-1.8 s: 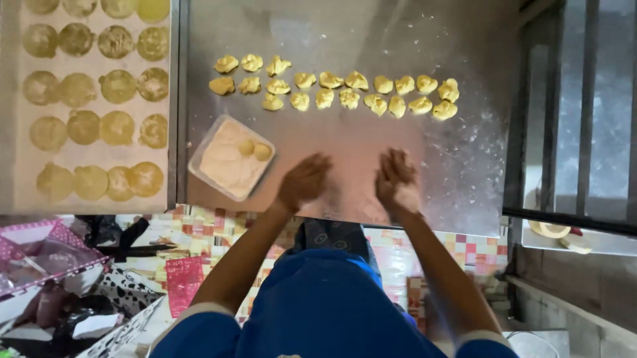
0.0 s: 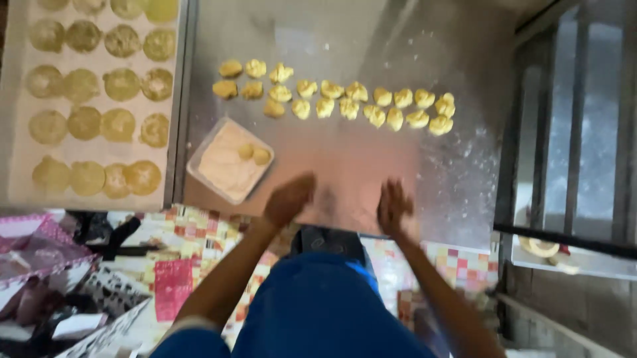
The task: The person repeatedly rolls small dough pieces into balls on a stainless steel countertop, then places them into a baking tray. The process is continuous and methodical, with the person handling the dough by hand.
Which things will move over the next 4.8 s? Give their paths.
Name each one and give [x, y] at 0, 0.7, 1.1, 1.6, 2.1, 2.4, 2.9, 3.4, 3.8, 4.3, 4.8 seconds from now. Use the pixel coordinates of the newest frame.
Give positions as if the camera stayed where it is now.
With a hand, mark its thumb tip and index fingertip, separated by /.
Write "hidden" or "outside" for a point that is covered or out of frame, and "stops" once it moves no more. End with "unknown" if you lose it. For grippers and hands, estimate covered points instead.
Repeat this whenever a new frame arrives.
left hand: [319, 199]/[319, 185] [324, 200]/[323, 186] [329, 208]/[331, 196] [338, 201]/[342, 194] [322, 205]/[322, 196] [325, 196]/[328, 186] [333, 210]/[335, 197] [333, 189]/[341, 179] [328, 197]/[332, 184] [335, 212]/[339, 197] [335, 194]/[336, 186]
right hand: [394, 199]/[385, 185] [377, 200]/[381, 183] [378, 210]/[372, 193] [368, 188]/[369, 175] [378, 210]/[377, 193] [382, 189]/[377, 177] [370, 208]/[370, 193] [391, 179]/[375, 164] [382, 189]/[379, 176] [364, 212]/[366, 191] [369, 188]/[366, 175]

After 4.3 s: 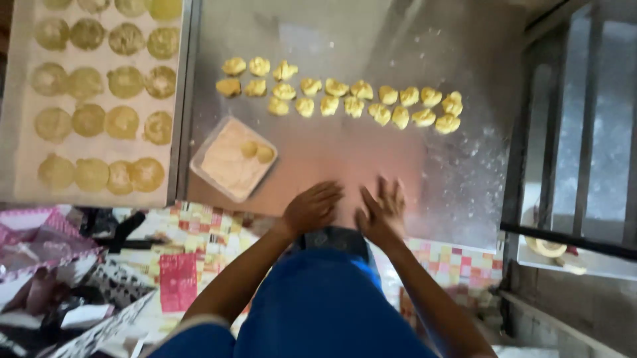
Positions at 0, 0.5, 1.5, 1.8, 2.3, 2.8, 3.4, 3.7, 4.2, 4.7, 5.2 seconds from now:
left hand: [333, 208]/[338, 193] [334, 190]/[336, 182] [346, 207]/[350, 197] [341, 207]/[343, 200] [333, 192]/[335, 183] [327, 207]/[333, 193] [330, 195]/[332, 184] [338, 192]/[342, 184] [326, 204]/[325, 195] [346, 200]/[347, 190] [329, 201]/[327, 186]
right hand: [363, 208]/[366, 187] [369, 185]/[366, 171] [360, 196]/[358, 182] [363, 205]/[362, 193] [374, 186]/[375, 172] [388, 210]/[390, 196] [379, 190]/[379, 174] [374, 184]/[371, 168] [373, 203]/[370, 190] [361, 188]/[363, 173] [379, 195]/[378, 179]

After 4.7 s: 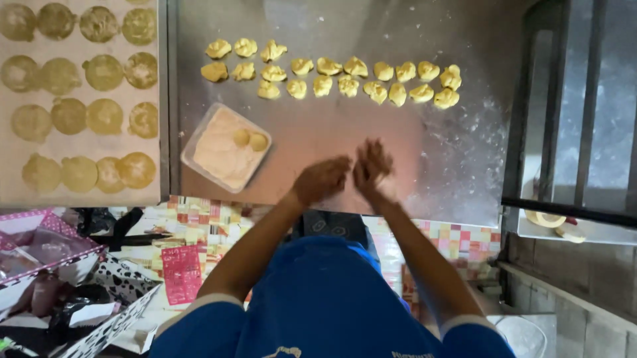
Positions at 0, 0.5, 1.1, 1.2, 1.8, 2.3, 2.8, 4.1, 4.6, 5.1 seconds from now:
small yellow dough ball: hidden hidden hidden hidden [311, 183] [313, 184] [275, 167] hidden [215, 137] [215, 137]
small yellow dough ball: hidden hidden hidden hidden [382, 189] [381, 191] [388, 177] [227, 119] stops
small yellow dough piece: [446, 98] [446, 98] [446, 98] [446, 98] [446, 98] [446, 98] [446, 98] [446, 98] [449, 95] [451, 161]
small yellow dough piece: [451, 78] [451, 78] [451, 78] [451, 78] [451, 78] [451, 78] [451, 78] [451, 78] [451, 78] [473, 74]
left hand: [345, 179]/[345, 169] [328, 181]/[325, 166] [329, 177]/[334, 166] [319, 186]/[324, 173] [293, 196]/[287, 201] [312, 194]/[318, 182] [264, 169]/[268, 158] [218, 134]/[212, 124] [419, 81]/[427, 74] [462, 77]/[470, 71]
right hand: [359, 166]/[361, 150] [379, 172]/[377, 156] [367, 166]/[364, 151] [372, 185]/[374, 164] [466, 245]/[463, 234] [377, 199]/[385, 187] [394, 176]/[396, 169] [330, 106]/[326, 95] [446, 104]/[454, 93] [454, 167]/[463, 161]

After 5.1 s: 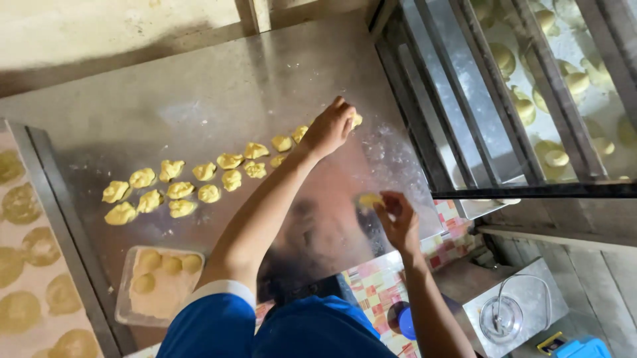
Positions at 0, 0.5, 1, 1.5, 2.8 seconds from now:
small yellow dough piece: [370, 201] [339, 246] hidden hidden hidden
small yellow dough piece: [353, 119] [258, 277] hidden hidden hidden
left hand: [346, 124]/[350, 117] [261, 282]/[257, 270] [258, 244]/[253, 227] [294, 273]/[287, 247] [292, 264]/[278, 244]
right hand: [377, 203]/[382, 194] [338, 253]/[342, 237] [327, 218]/[324, 197] [314, 243]/[309, 221] [319, 247]/[310, 227]

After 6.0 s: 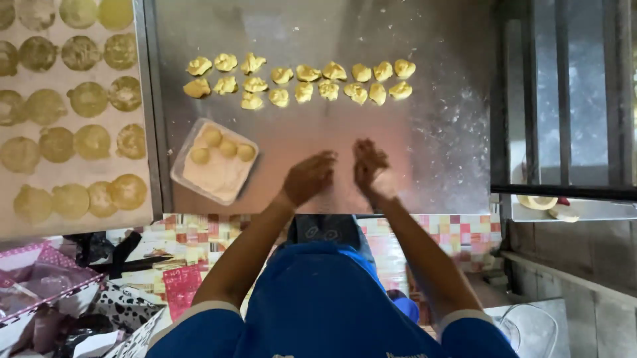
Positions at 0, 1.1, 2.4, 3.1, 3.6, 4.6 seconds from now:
left hand: [327, 170]/[331, 162] [321, 170]/[321, 158] [329, 178]/[329, 169] [325, 184]/[325, 173] [307, 179]/[305, 167] [312, 179]/[309, 165]
right hand: [359, 163]/[355, 147] [381, 158]/[367, 141] [348, 171]/[342, 157] [339, 171]/[337, 153] [363, 165]/[357, 152] [351, 166]/[347, 152]

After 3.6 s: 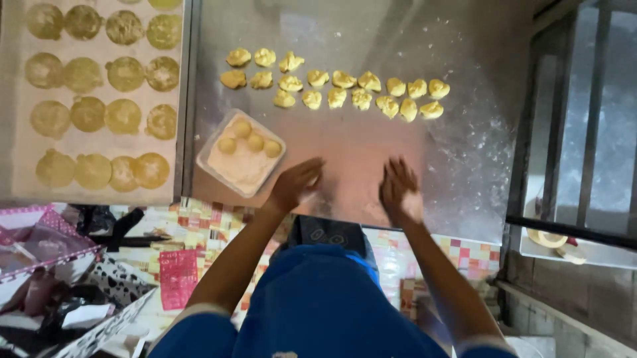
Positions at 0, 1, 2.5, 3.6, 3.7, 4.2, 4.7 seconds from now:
small yellow dough piece: hidden hidden hidden [383, 206] [383, 205] [375, 190] hidden
small yellow dough piece: hidden hidden hidden [309, 196] [304, 197] [236, 178] hidden
left hand: [327, 185]/[326, 174] [331, 186]/[329, 172] [322, 202]/[326, 193] [310, 200]/[312, 190] [300, 200]/[301, 189] [236, 183]/[231, 173] [243, 180]/[245, 176]
right hand: [384, 179]/[380, 165] [371, 178]/[368, 163] [368, 204]/[370, 182] [381, 212]/[382, 201] [384, 210]/[383, 201] [376, 192]/[382, 180] [270, 172]/[259, 162]

